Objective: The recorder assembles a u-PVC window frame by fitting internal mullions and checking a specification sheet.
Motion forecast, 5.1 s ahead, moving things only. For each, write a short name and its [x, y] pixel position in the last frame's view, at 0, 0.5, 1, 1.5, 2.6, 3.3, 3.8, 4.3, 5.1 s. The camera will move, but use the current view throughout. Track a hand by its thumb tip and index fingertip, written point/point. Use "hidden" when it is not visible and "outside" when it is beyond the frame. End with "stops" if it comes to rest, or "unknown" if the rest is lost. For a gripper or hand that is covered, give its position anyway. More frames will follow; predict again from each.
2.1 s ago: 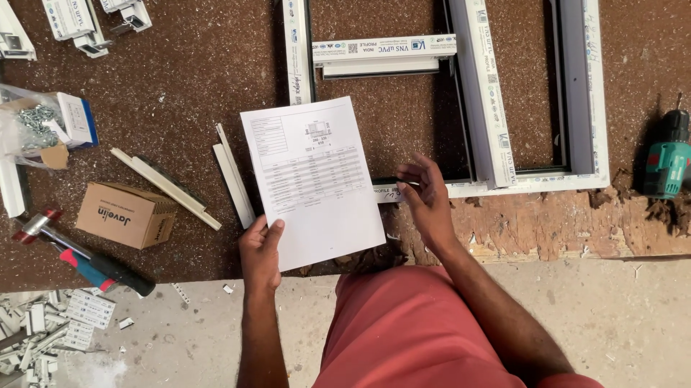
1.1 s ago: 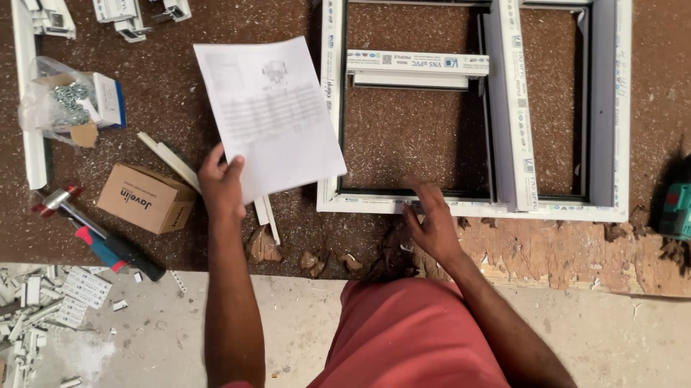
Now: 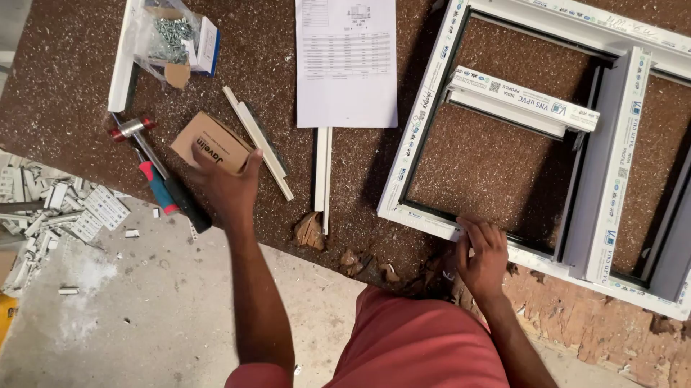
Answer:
brown Javelin cardboard box: [214, 149] [211, 131] [303, 32] [301, 47] stops
left hand: [253, 153]/[191, 143] [229, 142]/[171, 124] [327, 72]/[286, 18] [411, 172]/[411, 157] [573, 287]/[555, 272] [572, 273]/[561, 273] [564, 266]/[556, 268] [563, 270]/[548, 269] [555, 272]/[537, 269]
right hand: [464, 235]/[460, 220] [467, 240]/[466, 223] [473, 243]/[475, 226] [598, 254]/[611, 236] [596, 276]/[622, 229] [601, 300]/[640, 265] [604, 301]/[637, 263] [597, 297]/[629, 260] [588, 296]/[619, 263]

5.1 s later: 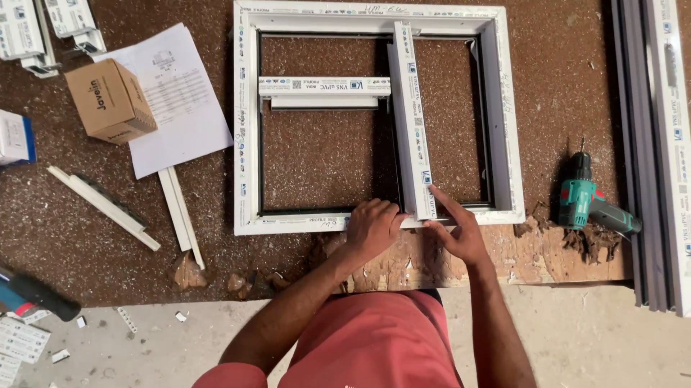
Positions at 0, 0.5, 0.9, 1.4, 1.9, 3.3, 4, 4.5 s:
right hand: [426, 224]/[434, 187] [428, 226]/[433, 185] [434, 226]/[433, 185] stops

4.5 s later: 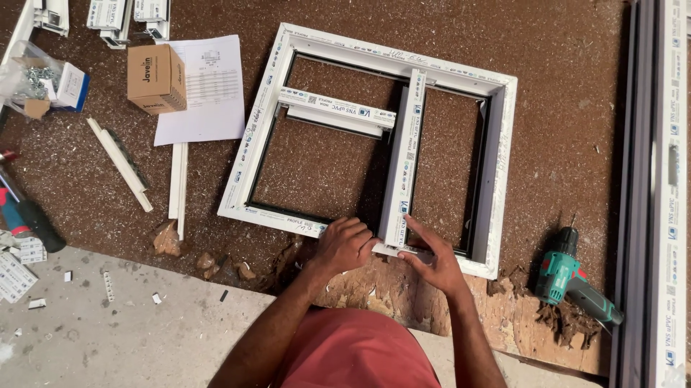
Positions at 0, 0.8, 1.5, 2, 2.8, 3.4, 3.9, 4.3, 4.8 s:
small white u-PVC window frame: [374, 148] [374, 148] [374, 148] [371, 146] [392, 142] [394, 136] [390, 153] stops
long white u-PVC mullion: [406, 158] [406, 158] [406, 158] [406, 158] [406, 158] [388, 156] [387, 167] stops
left hand: [374, 239]/[368, 240] [365, 175]/[370, 161] [326, 237]/[329, 237] [305, 223]/[304, 228] [305, 166]/[302, 168] [357, 213]/[341, 185] [329, 220]/[324, 210] [338, 228]/[326, 204] [336, 227]/[327, 204]
right hand: [399, 257]/[406, 219] [393, 253]/[397, 221] [421, 231]/[428, 195] [487, 197]/[497, 158] [415, 244]/[438, 217] [521, 176]/[536, 164] [511, 212]/[526, 201] [510, 223]/[523, 210] [509, 221]/[524, 208]

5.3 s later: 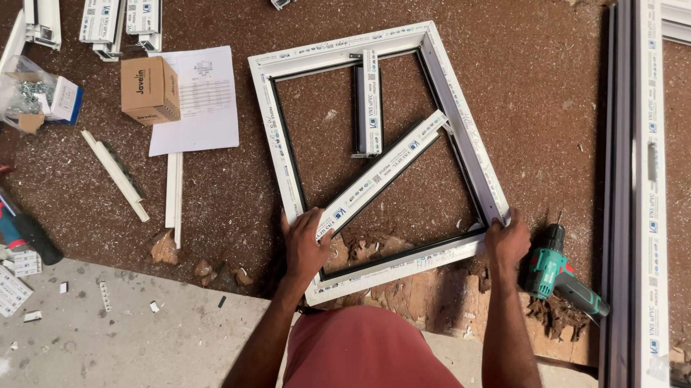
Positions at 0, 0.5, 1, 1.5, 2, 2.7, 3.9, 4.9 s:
small white u-PVC window frame: [377, 160] [379, 159] [377, 157] [375, 156] [375, 157] [378, 158] [391, 140] [398, 156]
long white u-PVC mullion: [379, 178] [381, 177] [381, 177] [381, 177] [378, 176] [379, 178] [427, 175] [427, 175]
left hand: [330, 232]/[321, 210] [331, 231]/[323, 209] [329, 231]/[321, 209] [329, 231]/[321, 209] [329, 231]/[320, 209] [329, 233]/[321, 210] [301, 191]/[323, 186] [349, 247]/[357, 230]
right hand: [498, 222]/[510, 210] [497, 218]/[511, 210] [497, 213]/[509, 212] [498, 211]/[508, 213] [498, 211]/[508, 212] [463, 228]/[523, 236] [423, 250]/[471, 225] [498, 221]/[517, 178]

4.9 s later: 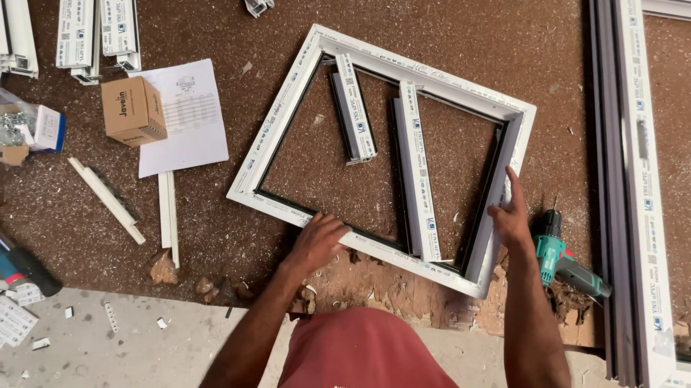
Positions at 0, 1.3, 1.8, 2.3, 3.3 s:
small white u-PVC window frame: [385, 158] [386, 156] [387, 173] stops
long white u-PVC mullion: [418, 172] [418, 172] [418, 172] [419, 173] [385, 177]
short white u-PVC mullion: [353, 109] [353, 109] [353, 109] [353, 109] [342, 128]
left hand: [346, 251]/[353, 234] [327, 301]/[330, 286] [306, 279]/[311, 268] [326, 259]/[330, 241] [361, 165]/[360, 133]
right hand: [492, 213]/[508, 169] [497, 218]/[497, 184] [434, 221]/[453, 191] [418, 229]/[423, 186] [382, 235]/[381, 190]

